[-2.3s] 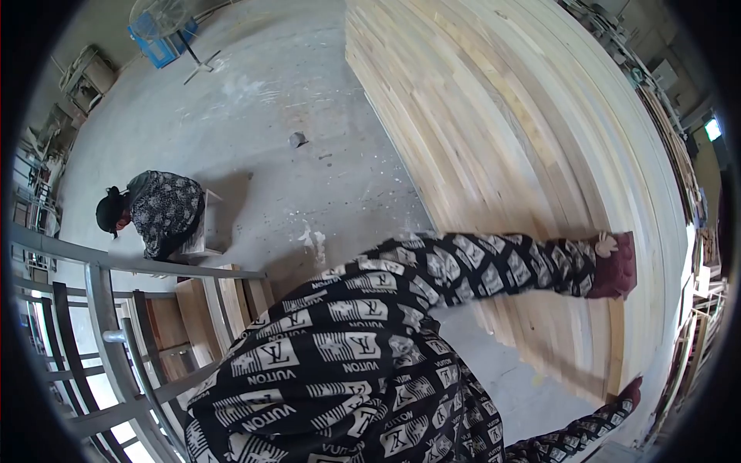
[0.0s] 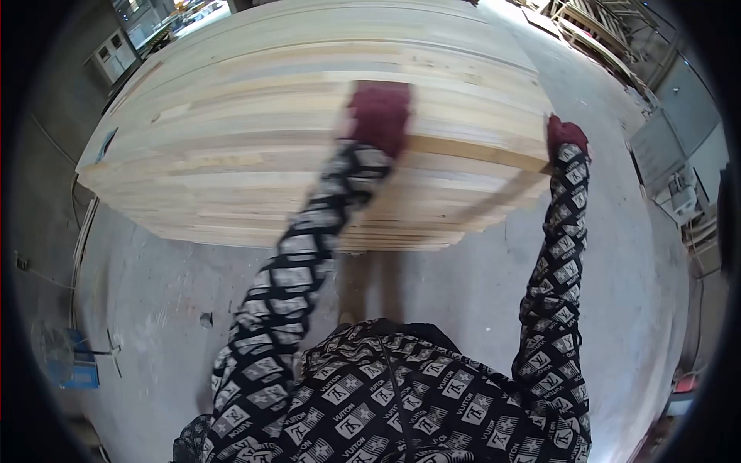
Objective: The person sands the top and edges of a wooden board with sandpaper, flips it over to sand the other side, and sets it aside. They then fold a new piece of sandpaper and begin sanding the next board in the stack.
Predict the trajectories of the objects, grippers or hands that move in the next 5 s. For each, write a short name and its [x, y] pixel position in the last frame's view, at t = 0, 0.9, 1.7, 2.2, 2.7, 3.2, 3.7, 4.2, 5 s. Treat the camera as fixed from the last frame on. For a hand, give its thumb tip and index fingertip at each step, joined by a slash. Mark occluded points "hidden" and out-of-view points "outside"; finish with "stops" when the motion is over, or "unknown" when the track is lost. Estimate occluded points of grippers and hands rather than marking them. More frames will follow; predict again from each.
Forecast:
folded reddish-brown sandpaper: [384, 93] [524, 120] [548, 50] [555, 137] [529, 115] [503, 71] [507, 82] [541, 120] [525, 73]
left hand: [397, 110]/[394, 103] [530, 131]/[528, 121] [561, 87]/[548, 64] [433, 122]/[396, 130] [407, 113]/[381, 140] [437, 119]/[412, 138] [423, 122]/[388, 147] unknown

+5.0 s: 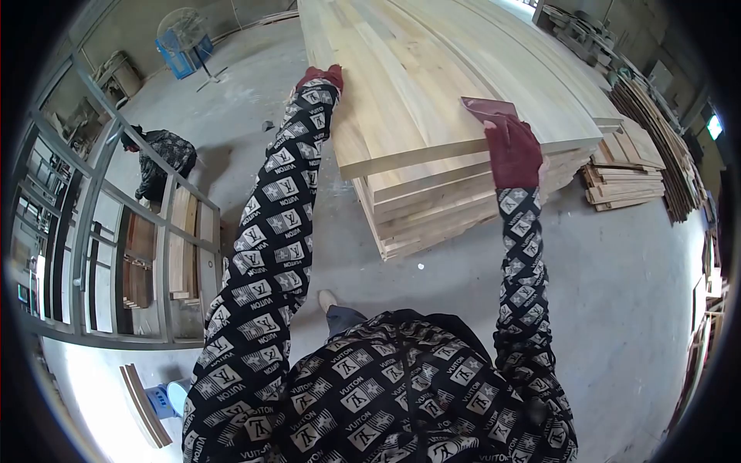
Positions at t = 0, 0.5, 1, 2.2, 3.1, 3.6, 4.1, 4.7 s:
folded reddish-brown sandpaper: [489, 111] [450, 112] [356, 126] [336, 135] [483, 106] [421, 111] [381, 126] [524, 114]
left hand: [338, 71]/[319, 75] [338, 66]/[320, 75] [345, 89]/[341, 87] [385, 210]/[365, 172] [396, 194]/[371, 163] [394, 192]/[374, 163] [389, 196]/[367, 159] [357, 99]/[330, 96]
right hand: [487, 128]/[490, 120] [456, 133]/[457, 121] [353, 167]/[352, 143] [340, 166]/[336, 150] [489, 117]/[489, 118] [431, 137]/[435, 130] [384, 162]/[378, 140] [534, 137]/[528, 126]

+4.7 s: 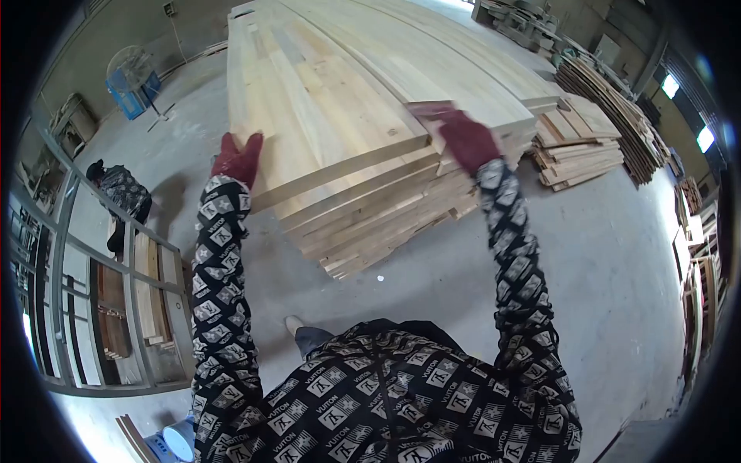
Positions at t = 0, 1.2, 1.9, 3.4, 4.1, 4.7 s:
folded reddish-brown sandpaper: [430, 112] [432, 109] [461, 95] hidden [503, 88] [513, 91]
left hand: [258, 133]/[240, 132] [237, 144]/[238, 141] [212, 164]/[211, 159] unknown
right hand: [444, 134]/[436, 123] [450, 126]/[444, 112] [477, 119]/[468, 105] unknown

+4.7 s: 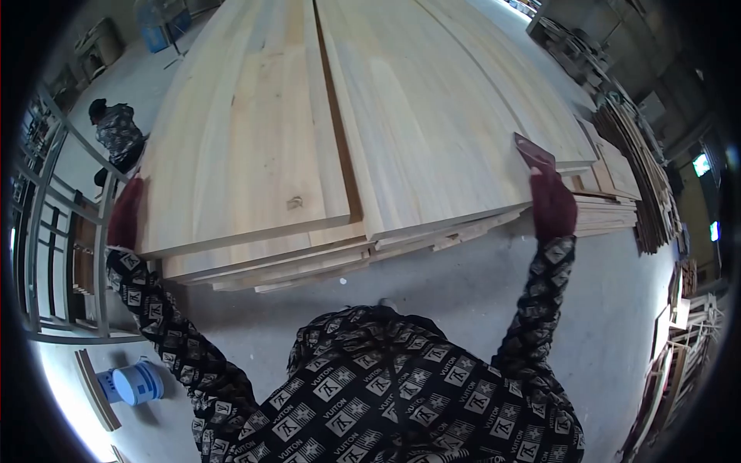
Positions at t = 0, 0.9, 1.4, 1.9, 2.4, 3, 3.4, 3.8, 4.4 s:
folded reddish-brown sandpaper: [534, 153] [375, 153] [475, 151] [367, 153] [263, 171] [150, 183] [166, 151] [163, 149] [184, 29]
left hand: [133, 192]/[137, 178] [151, 174]/[155, 162] [156, 163]/[162, 159] [156, 163]/[162, 160] [167, 288]/[167, 276] [143, 277]/[148, 275] [147, 233]/[152, 232] [168, 211]/[174, 204] [171, 59]/[174, 31]
right hand: [525, 177]/[528, 164] [389, 196]/[378, 164] [437, 171]/[443, 143] [352, 170]/[354, 155] [268, 206]/[289, 183] [145, 191]/[161, 167] [153, 183]/[171, 164] [157, 166]/[168, 150] [169, 54]/[185, 38]

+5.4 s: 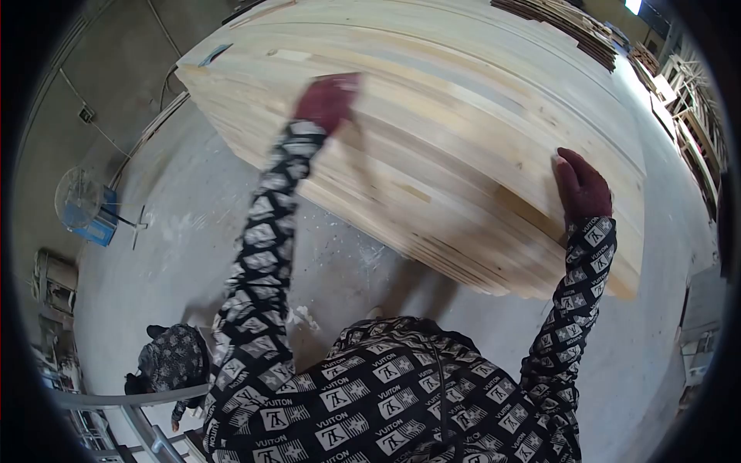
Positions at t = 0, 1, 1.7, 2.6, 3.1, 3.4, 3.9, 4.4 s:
folded reddish-brown sandpaper: [340, 84] [532, 156] [542, 168] [417, 103] [498, 142] [321, 82] [465, 136] [362, 72]
left hand: [359, 98]/[362, 89] [525, 183]/[529, 169] [542, 201]/[554, 185] [424, 131]/[432, 120] [519, 181]/[523, 174] [333, 88]/[343, 78] [480, 169]/[485, 151] [378, 78]/[375, 71]
right hand: [563, 163]/[564, 154] [572, 163]/[572, 158] [570, 167]/[566, 161] [575, 163]/[571, 160] [579, 163]/[571, 160] [582, 166]/[574, 162] [587, 166]/[580, 163] [587, 169]/[581, 164]

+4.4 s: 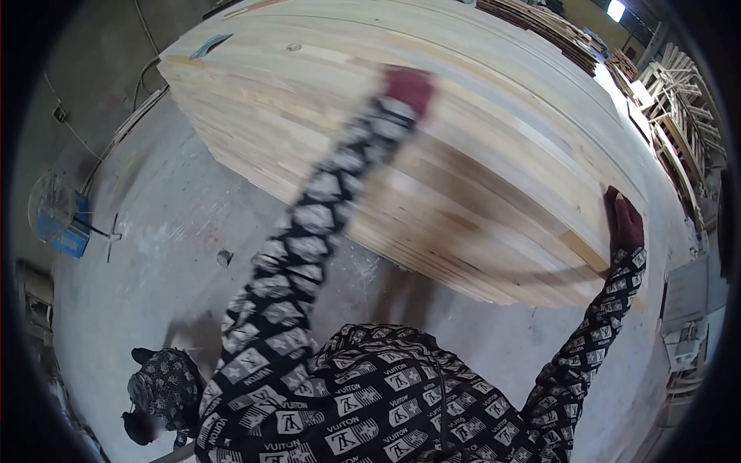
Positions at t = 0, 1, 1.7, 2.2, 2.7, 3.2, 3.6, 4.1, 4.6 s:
folded reddish-brown sandpaper: [410, 78] [553, 177] [565, 183] [331, 61] [513, 138] [509, 133] [379, 68] [582, 166] [382, 41]
left hand: [431, 87]/[422, 78] [566, 218]/[566, 207] [563, 215]/[566, 211] [353, 70]/[352, 60] [511, 159]/[513, 149] [517, 164]/[514, 150] [390, 76]/[396, 65] [584, 203]/[588, 189] [404, 48]/[392, 43]

